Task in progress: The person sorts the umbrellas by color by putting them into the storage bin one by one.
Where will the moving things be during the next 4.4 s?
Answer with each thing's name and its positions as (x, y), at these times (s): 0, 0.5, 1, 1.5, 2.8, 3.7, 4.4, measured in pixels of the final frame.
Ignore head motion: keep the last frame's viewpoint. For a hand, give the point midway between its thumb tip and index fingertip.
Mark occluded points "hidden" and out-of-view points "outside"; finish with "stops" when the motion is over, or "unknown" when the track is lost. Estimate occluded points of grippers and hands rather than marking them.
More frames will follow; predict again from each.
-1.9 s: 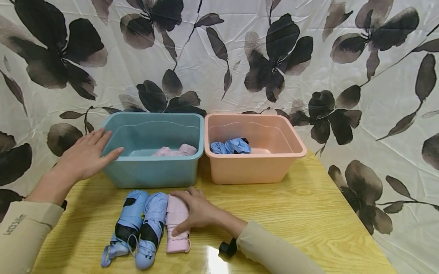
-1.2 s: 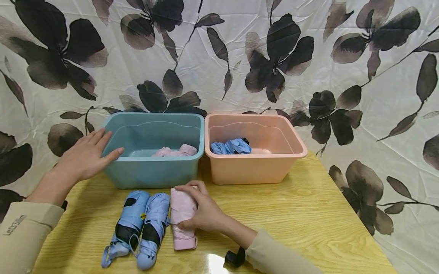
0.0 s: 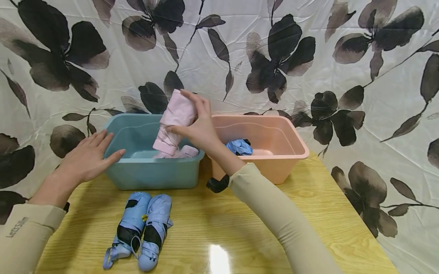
pink folded umbrella: (175, 123) (164, 136) (165, 141) (164, 144) (174, 150) stops
right hand: (168, 111) (156, 126) (159, 142) (157, 145) (157, 131) (162, 183) (142, 212)

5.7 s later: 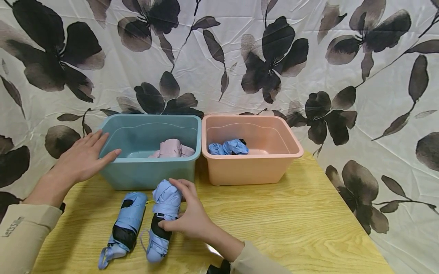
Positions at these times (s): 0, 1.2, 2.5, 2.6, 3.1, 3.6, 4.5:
lavender-blue folded umbrella: (163, 220) (261, 123) (251, 144) (250, 144) (249, 148) stops
right hand: (159, 198) (264, 109) (244, 143) (244, 145) (241, 144) (243, 133) (223, 131)

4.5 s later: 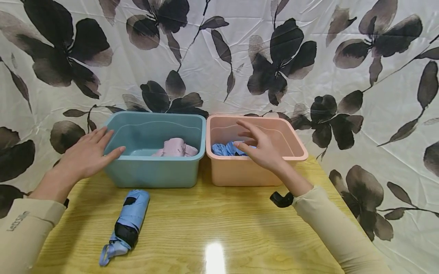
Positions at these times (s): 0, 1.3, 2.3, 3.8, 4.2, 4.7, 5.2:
sky-blue folded umbrella with black patches: (129, 223) (129, 223) (126, 225) (170, 195) (201, 172) (249, 143) (272, 126)
right hand: (229, 132) (133, 200) (118, 204) (166, 178) (199, 156) (250, 131) (269, 116)

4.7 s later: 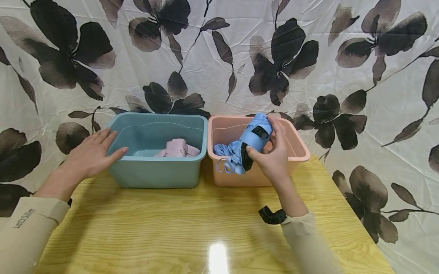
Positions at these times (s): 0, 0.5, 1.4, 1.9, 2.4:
sky-blue folded umbrella with black patches: (250, 143) (273, 127) (270, 144) (266, 148) (267, 149)
right hand: (251, 131) (270, 116) (261, 141) (259, 146) (256, 144)

